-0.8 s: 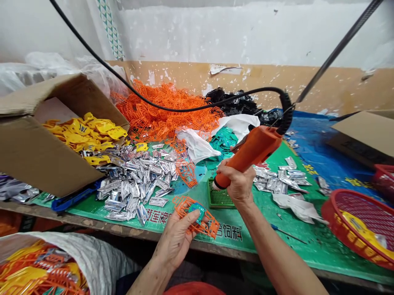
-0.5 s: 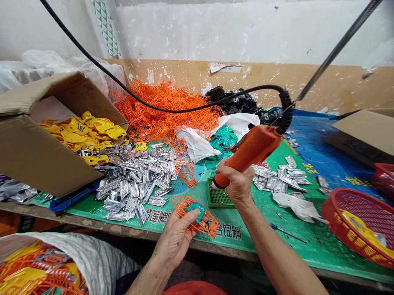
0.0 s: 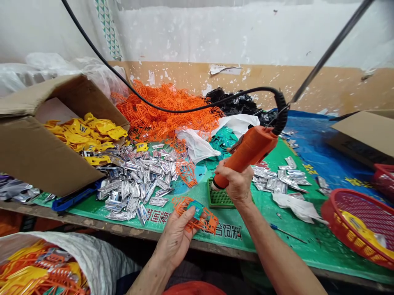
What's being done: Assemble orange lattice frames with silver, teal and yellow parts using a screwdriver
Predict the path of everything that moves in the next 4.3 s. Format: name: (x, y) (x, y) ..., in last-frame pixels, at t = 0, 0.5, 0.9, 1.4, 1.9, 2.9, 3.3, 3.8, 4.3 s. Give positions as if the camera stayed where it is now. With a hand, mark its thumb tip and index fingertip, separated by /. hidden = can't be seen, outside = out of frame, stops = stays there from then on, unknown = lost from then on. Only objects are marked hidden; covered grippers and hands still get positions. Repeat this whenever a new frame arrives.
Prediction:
orange electric screwdriver: (246, 154) (284, 158) (275, 178) (273, 179) (272, 179) hidden (304, 141) (341, 105) (341, 105)
orange lattice frame with teal part: (196, 215) (196, 214) (195, 216) (196, 215) (196, 215) (200, 215) (199, 221) (192, 224) (194, 215)
left hand: (197, 206)/(194, 202) (198, 207)/(194, 202) (198, 208)/(195, 203) (198, 208)/(196, 203) (199, 208)/(198, 202) (201, 209)/(196, 200) (201, 217)/(196, 204) (188, 211)/(193, 205) (187, 207)/(189, 201)
right hand: (217, 166)/(220, 167) (233, 176)/(241, 155) (224, 195)/(233, 165) (223, 199)/(235, 167) (221, 199)/(233, 164) (224, 191)/(231, 195) (264, 154)/(267, 148) (262, 184)/(271, 192) (252, 199)/(249, 200)

